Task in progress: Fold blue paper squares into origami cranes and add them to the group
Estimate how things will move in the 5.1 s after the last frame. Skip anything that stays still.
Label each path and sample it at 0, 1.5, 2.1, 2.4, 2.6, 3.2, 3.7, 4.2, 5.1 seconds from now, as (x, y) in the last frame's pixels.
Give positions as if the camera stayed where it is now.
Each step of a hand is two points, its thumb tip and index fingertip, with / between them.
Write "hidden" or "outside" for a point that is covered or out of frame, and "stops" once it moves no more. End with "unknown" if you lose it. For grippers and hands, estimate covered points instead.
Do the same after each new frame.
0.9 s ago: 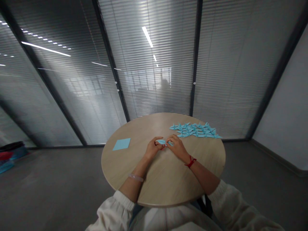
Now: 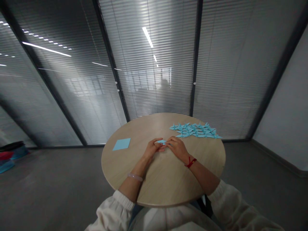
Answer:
left hand: (163, 144)/(163, 139) (161, 141)/(161, 142) (166, 146)/(166, 145) (164, 143)/(164, 144) stops

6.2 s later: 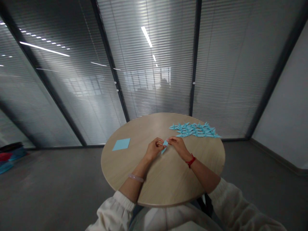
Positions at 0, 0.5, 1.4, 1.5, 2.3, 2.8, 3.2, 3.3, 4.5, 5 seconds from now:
left hand: (167, 147)/(163, 143) (167, 147)/(163, 143) (168, 147)/(167, 150) (168, 147)/(167, 150) (163, 140)/(164, 144) (167, 144)/(168, 147) (164, 143)/(165, 146) (163, 143)/(164, 146) (165, 144)/(163, 144) (163, 140)/(165, 144)
right hand: (167, 140)/(167, 143) (165, 142)/(167, 146) (166, 141)/(169, 144) (166, 142)/(168, 145) (168, 140)/(169, 143) (166, 145)/(166, 140) (166, 145)/(163, 144) (165, 146)/(161, 145) (164, 143)/(165, 143) (166, 142)/(167, 142)

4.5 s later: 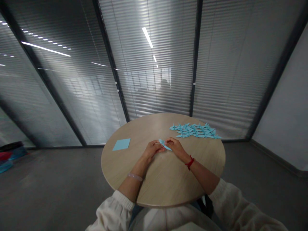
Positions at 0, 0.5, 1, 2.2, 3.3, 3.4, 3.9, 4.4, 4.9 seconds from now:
right hand: (164, 143)/(165, 143) (166, 143)/(167, 142) (165, 144)/(166, 144) (162, 149)/(164, 153) (163, 146)/(162, 152) (163, 145)/(162, 152) (163, 146)/(163, 150) (162, 146)/(163, 150) (164, 144)/(163, 145)

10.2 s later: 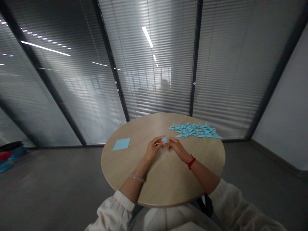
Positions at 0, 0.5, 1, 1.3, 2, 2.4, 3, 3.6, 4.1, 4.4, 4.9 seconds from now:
blue folded origami paper: (165, 140) (165, 140) (165, 142) (165, 142) (164, 141) (164, 141) (165, 144) stops
left hand: (165, 143)/(165, 137) (164, 143)/(164, 138) (163, 141)/(163, 140) (163, 141)/(163, 141) (163, 141)/(161, 142) (165, 143)/(162, 140) (166, 145)/(162, 140) (168, 149)/(165, 148) stops

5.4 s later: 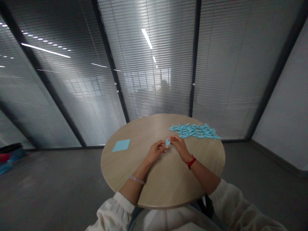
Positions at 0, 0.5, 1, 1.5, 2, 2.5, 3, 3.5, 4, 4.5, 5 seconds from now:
left hand: (169, 147)/(168, 146) (168, 146)/(168, 144) (168, 146)/(168, 144) (167, 145)/(168, 144) (161, 141)/(162, 141) (161, 142)/(162, 143) (162, 142)/(162, 144) (163, 142)/(162, 144) (162, 146)/(162, 146) (162, 144)/(161, 144) (163, 143)/(163, 141)
right hand: (168, 139)/(169, 139) (168, 139)/(170, 140) (169, 138)/(169, 140) (169, 138)/(170, 139) (165, 142)/(163, 143) (165, 142)/(164, 144) (166, 141)/(166, 144) (168, 141)/(169, 143) (167, 144)/(166, 145) stops

